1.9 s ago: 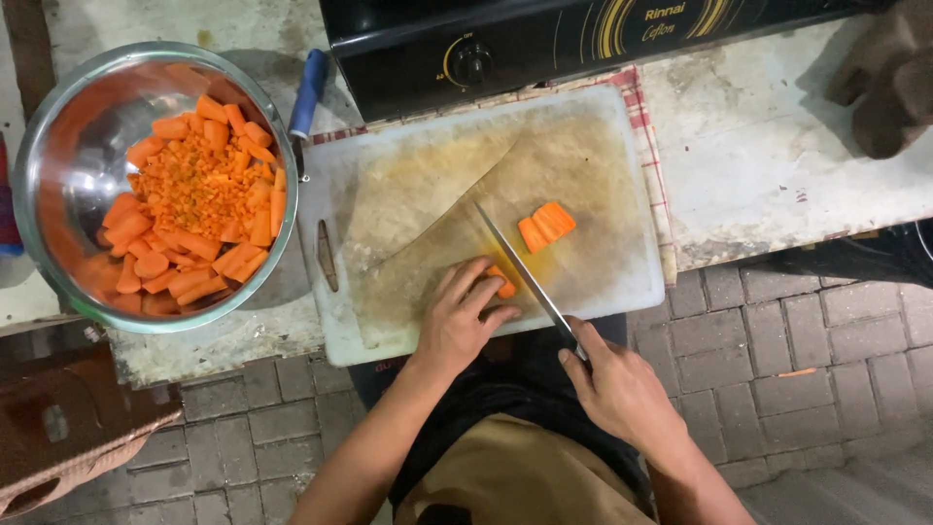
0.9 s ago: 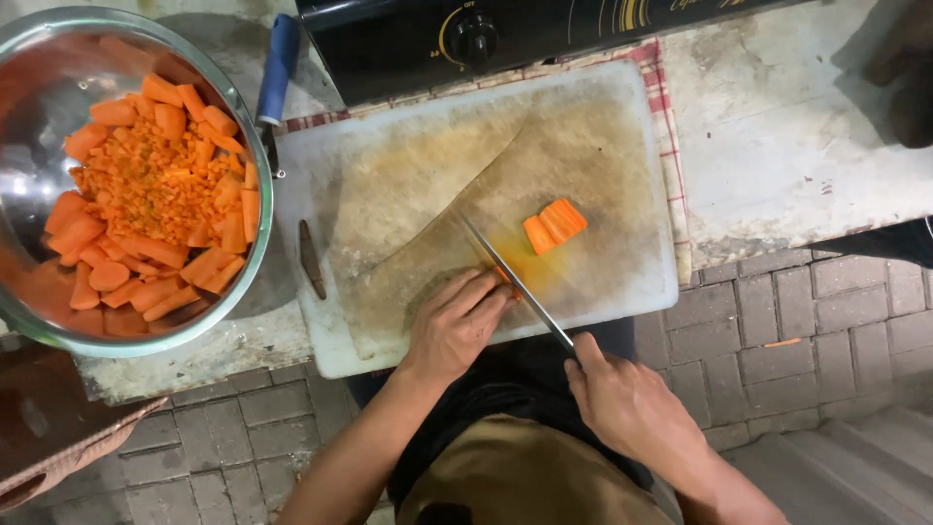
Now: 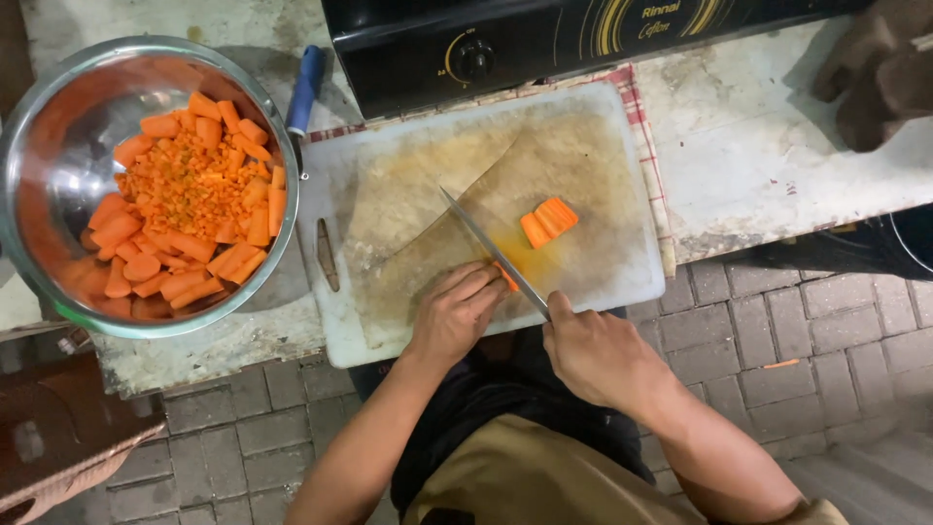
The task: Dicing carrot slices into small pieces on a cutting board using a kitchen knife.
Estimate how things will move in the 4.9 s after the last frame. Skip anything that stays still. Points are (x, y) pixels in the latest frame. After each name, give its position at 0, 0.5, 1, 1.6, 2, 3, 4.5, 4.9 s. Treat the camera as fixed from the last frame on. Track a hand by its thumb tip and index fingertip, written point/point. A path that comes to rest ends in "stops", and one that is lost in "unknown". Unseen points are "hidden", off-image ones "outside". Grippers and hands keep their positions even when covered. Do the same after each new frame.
kitchen knife with black handle: (506, 264) (504, 264) (493, 254) (493, 265) (485, 254) (521, 250) (509, 270) (507, 261)
small bunch of orange carrot pieces: (503, 279) (499, 267) (500, 275) (493, 260) (496, 264) (502, 271) (486, 278) (486, 278)
left hand: (508, 284)/(510, 286) (498, 270)/(507, 278) (498, 284)/(506, 285) (497, 279)/(500, 289) (504, 284)/(499, 296) (509, 285)/(504, 250) (485, 293)/(479, 268) (486, 284)/(493, 282)
right hand: (551, 327)/(560, 328) (551, 325)/(561, 325) (541, 322)/(547, 318) (545, 332)/(549, 330) (531, 333)/(530, 303) (546, 316)/(537, 290) (542, 349)/(540, 311) (546, 331)/(541, 300)

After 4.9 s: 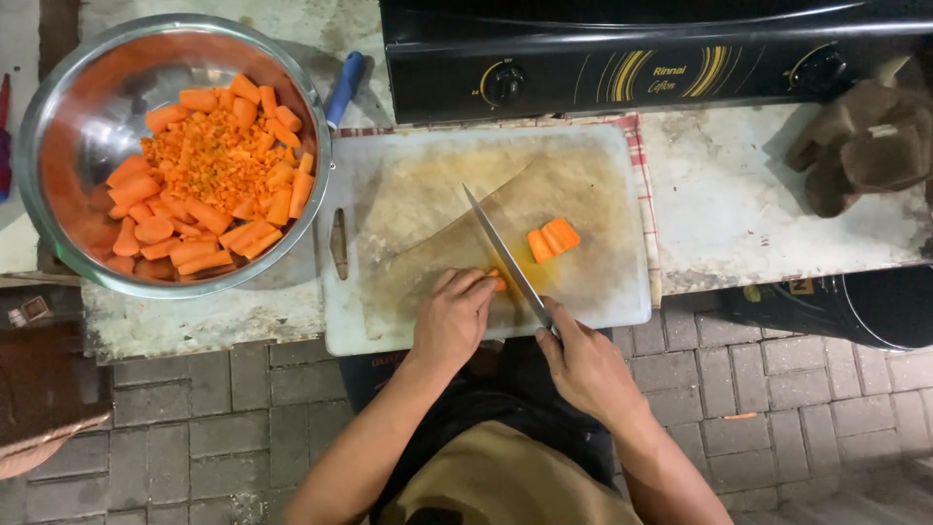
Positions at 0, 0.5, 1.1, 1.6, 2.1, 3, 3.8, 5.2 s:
kitchen knife with black handle: (513, 268) (498, 256) (487, 243) (495, 255) (486, 243) (481, 238) (483, 245) (483, 256)
right hand: (544, 337)/(540, 309) (534, 317)/(538, 304) (521, 305)/(528, 306) (530, 317)/(538, 314) (519, 302)/(527, 301) (513, 299)/(522, 299) (519, 305)/(526, 305) (514, 321)/(525, 321)

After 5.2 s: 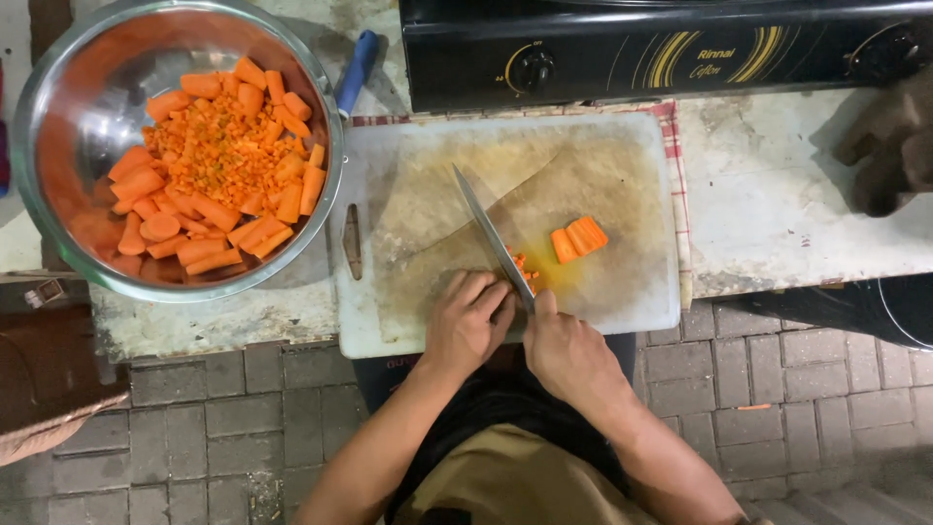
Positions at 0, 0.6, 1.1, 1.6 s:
kitchen knife with black handle: (503, 255) (504, 253) (536, 302) (626, 268)
small bunch of orange carrot pieces: (522, 271) (534, 272) (535, 269) (540, 277)
left hand: (513, 290)/(510, 288) (509, 283)/(510, 281) (559, 324)/(555, 270) (549, 299)/(535, 243)
right hand: (535, 325)/(545, 324) (544, 324)/(558, 304) (582, 369)/(611, 362) (662, 343)/(670, 317)

